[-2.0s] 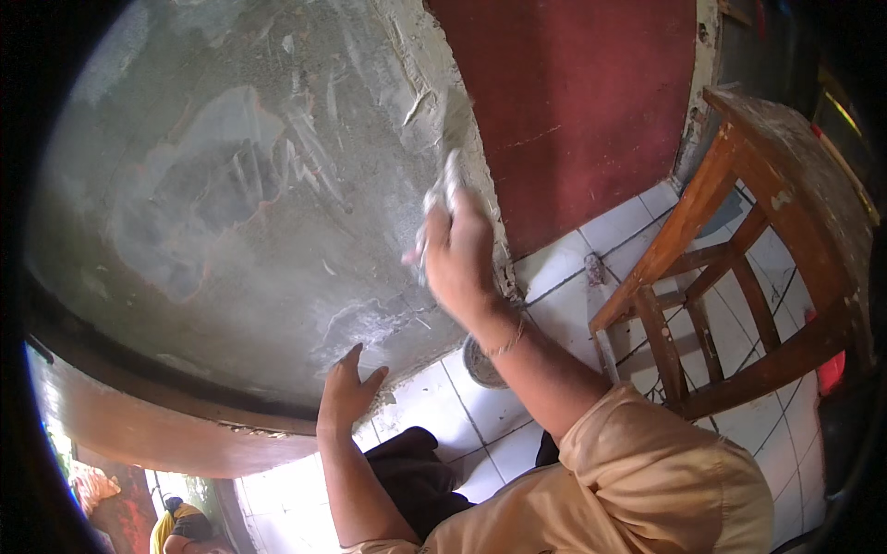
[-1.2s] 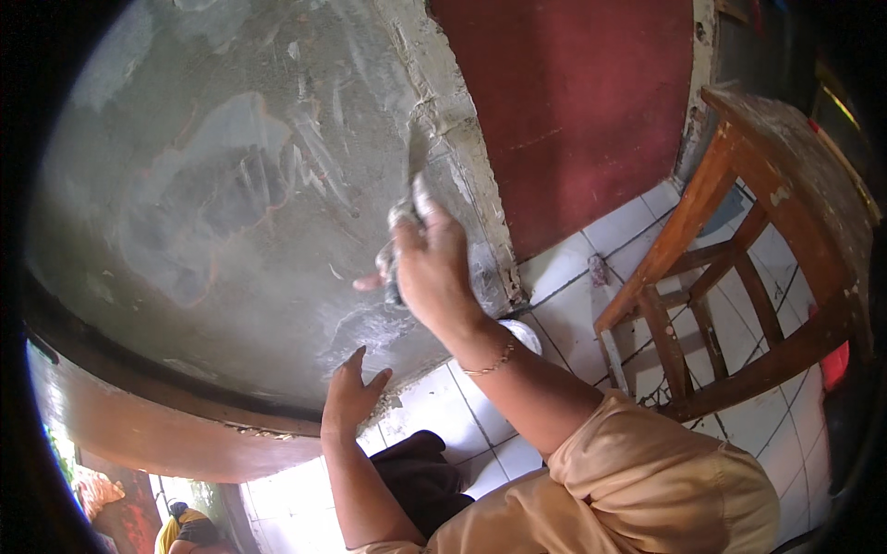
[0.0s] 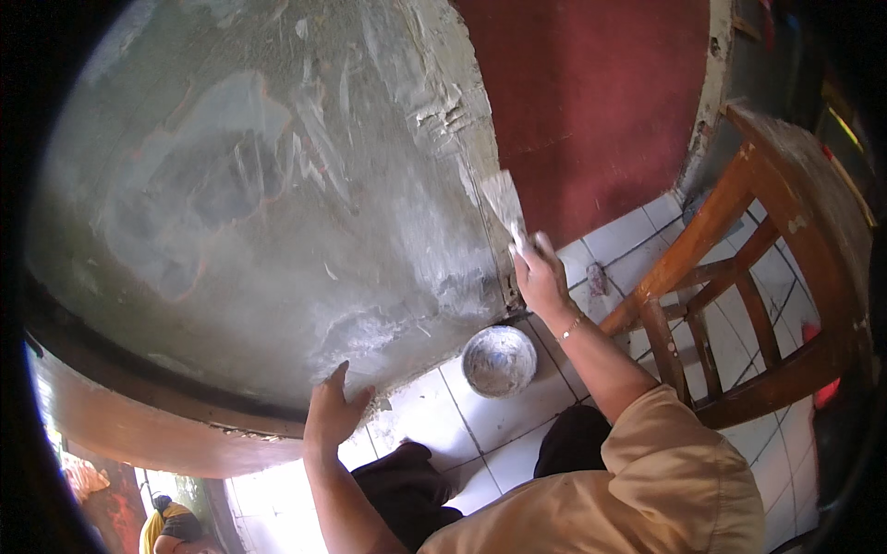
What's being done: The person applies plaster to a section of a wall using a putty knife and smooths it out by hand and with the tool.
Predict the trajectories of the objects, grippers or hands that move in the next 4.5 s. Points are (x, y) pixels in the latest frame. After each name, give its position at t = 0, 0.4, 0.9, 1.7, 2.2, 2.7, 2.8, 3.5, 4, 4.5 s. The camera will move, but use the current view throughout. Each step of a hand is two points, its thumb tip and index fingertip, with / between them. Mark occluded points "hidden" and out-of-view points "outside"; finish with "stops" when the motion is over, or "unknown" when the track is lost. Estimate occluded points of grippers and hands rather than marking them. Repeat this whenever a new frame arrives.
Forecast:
plaster-coated putty knife: (513, 222) (516, 210) (491, 168) (455, 28) outside outside outside (501, 96) (467, 149) (382, 148)
left hand: (369, 391)/(343, 364) (373, 388)/(347, 364) (379, 387)/(354, 361) (381, 383)/(352, 353) (391, 375)/(362, 350) (385, 369)/(357, 344) (381, 365)/(354, 342) (380, 368)/(352, 343) (379, 372)/(351, 347) (377, 375)/(350, 348)
right hand: (519, 252)/(514, 230) (526, 237)/(518, 211) (498, 201)/(493, 167) (478, 66)/(477, 56) outside outside outside (517, 118)/(510, 68) (460, 205)/(481, 139) (342, 206)/(387, 151)

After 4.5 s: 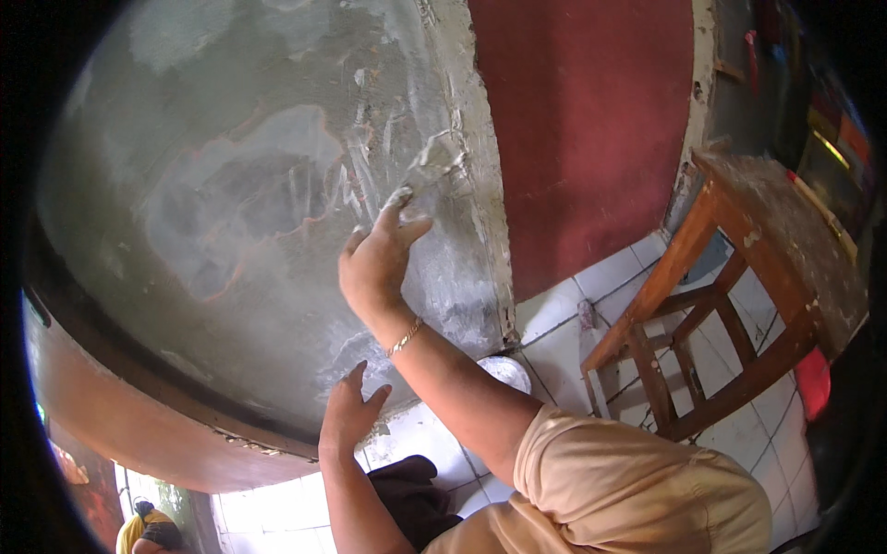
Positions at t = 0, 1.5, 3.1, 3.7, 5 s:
plaster-coated putty knife: (409, 187) (440, 197) (429, 174) (446, 149) (441, 153)
right hand: (372, 233)/(413, 190) (416, 243)/(446, 192) (411, 214)/(436, 174) (425, 197)/(448, 149) (423, 190)/(440, 146)

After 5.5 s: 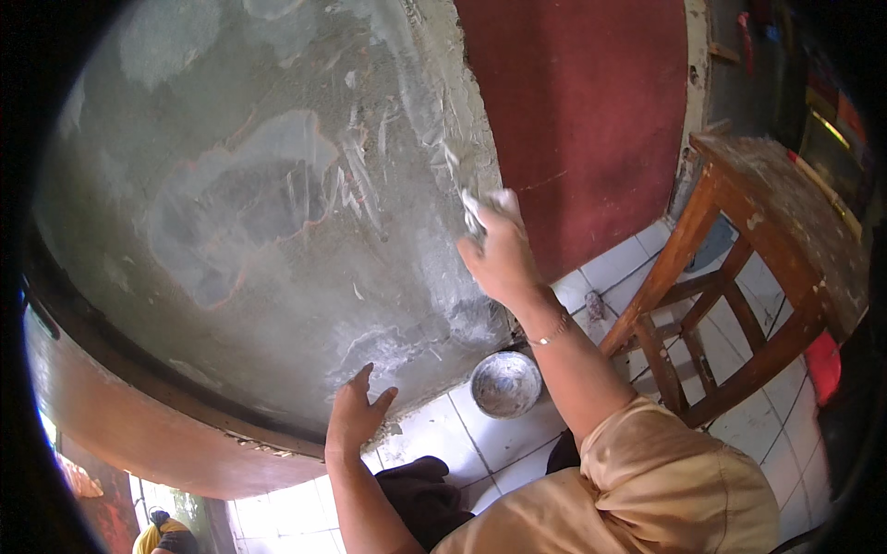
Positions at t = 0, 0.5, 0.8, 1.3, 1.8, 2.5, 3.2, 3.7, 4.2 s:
plaster-coated putty knife: (464, 198) (432, 239) (463, 219) (490, 279) (443, 138) (487, 263) (438, 58) (508, 275) (502, 277)
right hand: (474, 228)/(471, 191) (429, 268)/(441, 228) (446, 250)/(463, 210) (497, 305)/(493, 281) (458, 172)/(451, 148) (499, 290)/(492, 272) (448, 95)/(445, 83) (515, 300)/(510, 283) (509, 300)/(502, 283)

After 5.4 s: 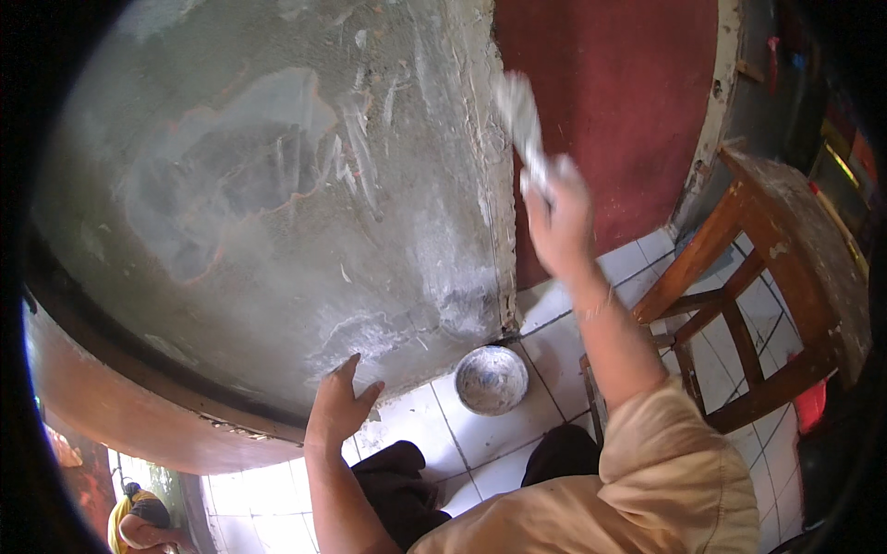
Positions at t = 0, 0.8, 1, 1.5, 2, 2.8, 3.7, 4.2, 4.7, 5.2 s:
plaster-coated putty knife: (531, 150) (503, 60) (533, 38) (533, 355) (526, 389) (549, 401) (543, 402) (526, 377) (530, 394) (518, 378)
left hand: (379, 386)/(357, 359) (382, 384)/(360, 350) (384, 383)/(361, 355) (408, 369)/(399, 359) (468, 414)/(472, 421) (494, 419)/(489, 418) (475, 404)/(476, 411) (474, 410)/(467, 412) (478, 406)/(473, 408) (479, 407)/(480, 408)
right hand: (531, 183)/(527, 170) (503, 91)/(503, 77) (520, 47)/(521, 18) (545, 364)/(533, 355) (529, 386)/(530, 393) (556, 401)/(561, 408) (565, 411)/(552, 405) (534, 388)/(529, 384) (544, 402)/(540, 396) (524, 390)/(519, 385)

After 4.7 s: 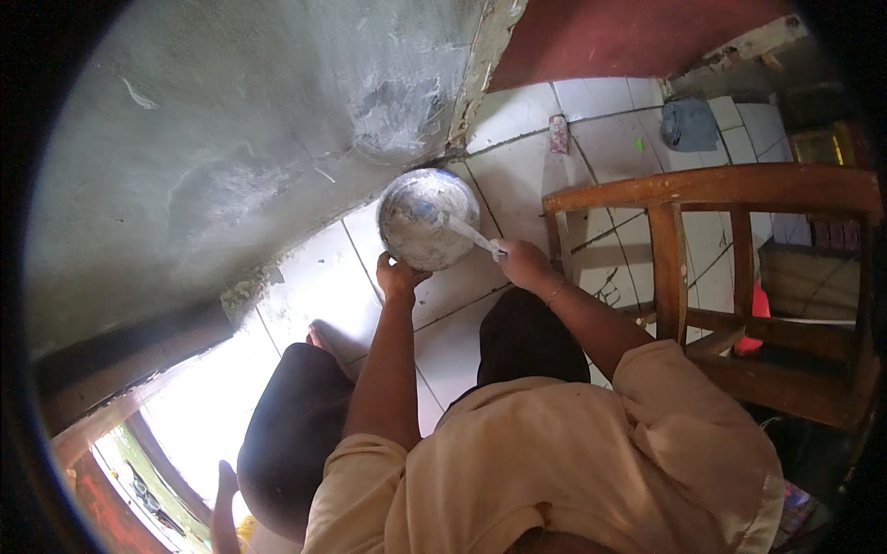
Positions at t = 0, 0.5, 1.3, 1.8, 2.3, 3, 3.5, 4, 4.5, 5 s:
plaster-coated putty knife: (478, 238) (465, 218) (473, 243) (529, 237) (506, 132) (457, 41) outside hidden hidden hidden
left hand: (407, 250)/(399, 251) (408, 252)/(409, 251) (405, 254)/(400, 256) (397, 253)/(392, 257) (361, 241)/(345, 254) (173, 284)/(187, 280) (187, 323)/(188, 321) (267, 207)/(259, 208) (264, 189)/(256, 192) (263, 177)/(254, 181)
right hand: (498, 251)/(491, 242) (475, 237)/(466, 227) (485, 248)/(484, 259) (534, 240)/(533, 248) (507, 175)/(512, 133) (466, 90)/(465, 38) (490, 1)/outside unknown

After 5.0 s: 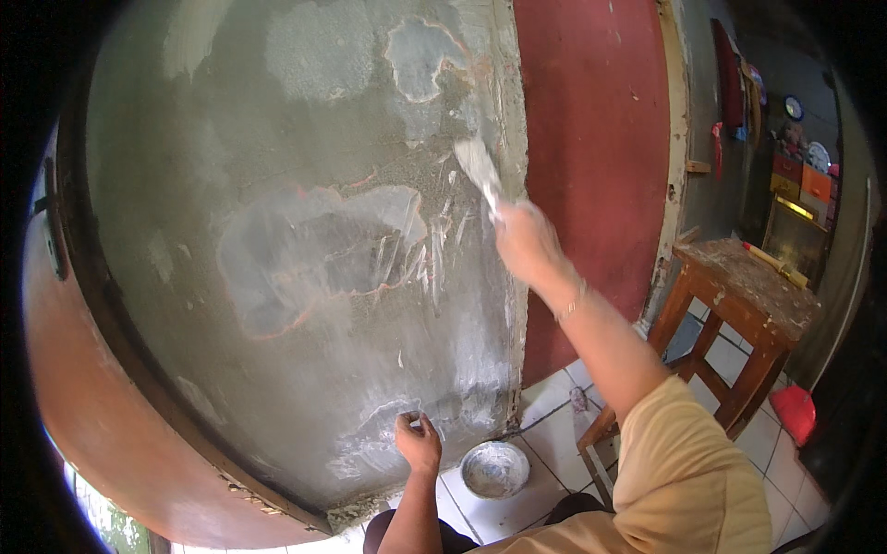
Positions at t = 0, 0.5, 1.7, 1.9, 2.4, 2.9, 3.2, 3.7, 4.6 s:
plaster-coated putty knife: (491, 190) (489, 173) (517, 213) (519, 118) (518, 214) (523, 130) (510, 182) (531, 54) (520, 12)
right hand: (499, 214)/(496, 208) (503, 189)/(497, 187) (523, 243)/(524, 237) (524, 141)/(523, 144) (524, 239)/(523, 235) (535, 158)/(534, 157) (520, 211)/(520, 209) (535, 75)/(540, 84) (519, 27)/(520, 27)

